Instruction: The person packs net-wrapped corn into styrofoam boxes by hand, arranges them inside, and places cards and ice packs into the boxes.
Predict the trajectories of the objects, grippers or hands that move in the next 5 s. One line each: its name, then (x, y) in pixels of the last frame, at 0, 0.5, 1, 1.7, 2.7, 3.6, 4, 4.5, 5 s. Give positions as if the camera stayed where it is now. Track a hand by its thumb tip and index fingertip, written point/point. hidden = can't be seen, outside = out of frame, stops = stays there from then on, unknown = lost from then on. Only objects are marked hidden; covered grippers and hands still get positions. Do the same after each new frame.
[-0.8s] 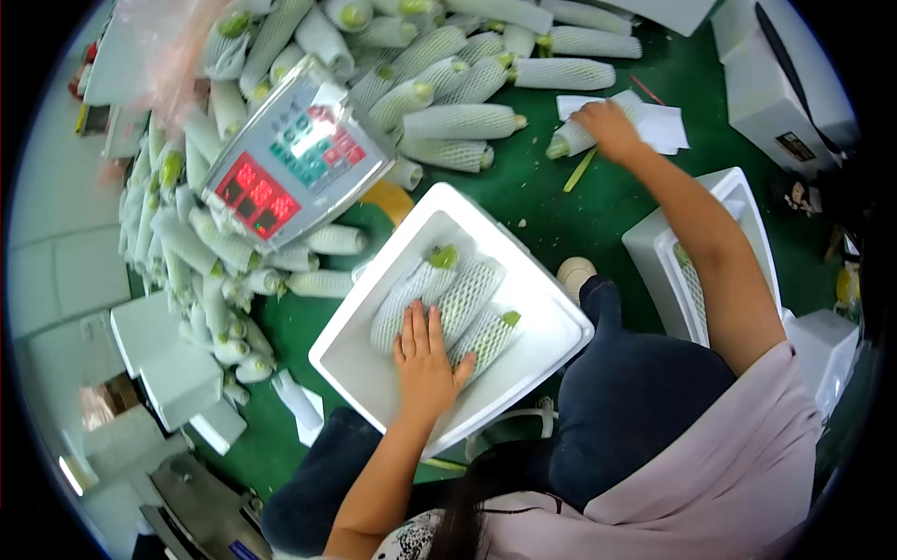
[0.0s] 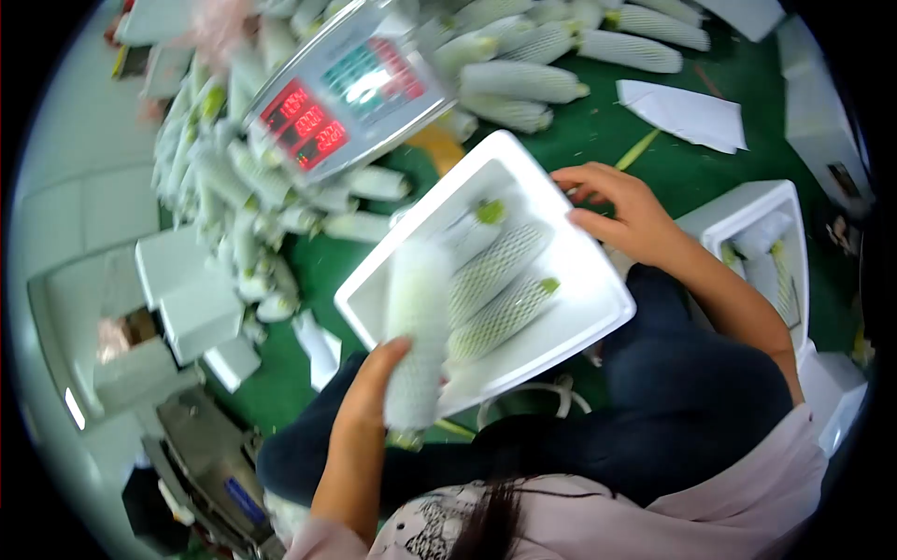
net-wrapped corn cob: (416, 333) (387, 338) (403, 351) (440, 348) (465, 241) (487, 233) (504, 229) (502, 259) (497, 260)
net-wrapped corn cob: hidden (616, 61) (672, 161) (528, 219) (542, 203) stops
net-wrapped corn cob: (505, 112) (505, 112) (505, 112) (505, 112) (505, 112) (633, 139) (489, 320) (514, 317) (508, 308)
net-wrapped corn cob: hidden hidden hidden hidden hidden hidden (438, 246) (467, 231) (454, 231)
left hand: (406, 342)/(430, 341) (388, 357)/(393, 334) (403, 360)/(401, 338) (454, 383)/(419, 332) (448, 274)/(460, 208) (491, 323)/(486, 274) (441, 297)/(405, 204) (467, 275)/(450, 211) (448, 435)/(472, 424)
right hand: (582, 209)/(564, 175) (628, 76)/(626, 40) (618, 178)/(599, 137) (549, 306)/(531, 289) (553, 103)/(521, 35) (673, 254)/(593, 178) (506, 327)/(490, 284) (538, 277)/(502, 274) (760, 343)/(776, 329)

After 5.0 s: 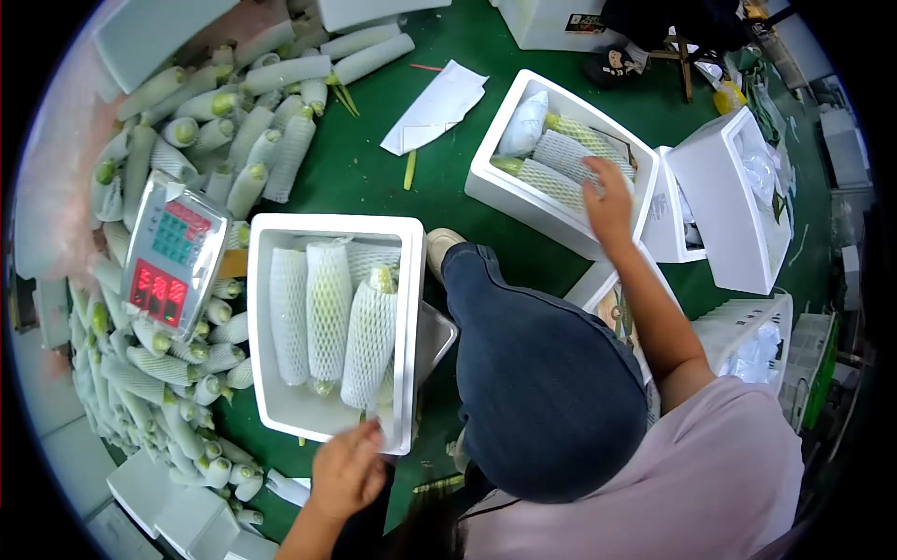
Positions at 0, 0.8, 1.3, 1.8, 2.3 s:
left hand: (377, 459)/(373, 430) (214, 525)/(209, 502) (269, 471)/(260, 445) (283, 420)/(257, 369) (325, 449)/(312, 404)
right hand: (589, 187)/(588, 164) (625, 305)/(635, 299) (641, 274)/(630, 268) (301, 313)/(317, 259) (764, 347)/(779, 335)

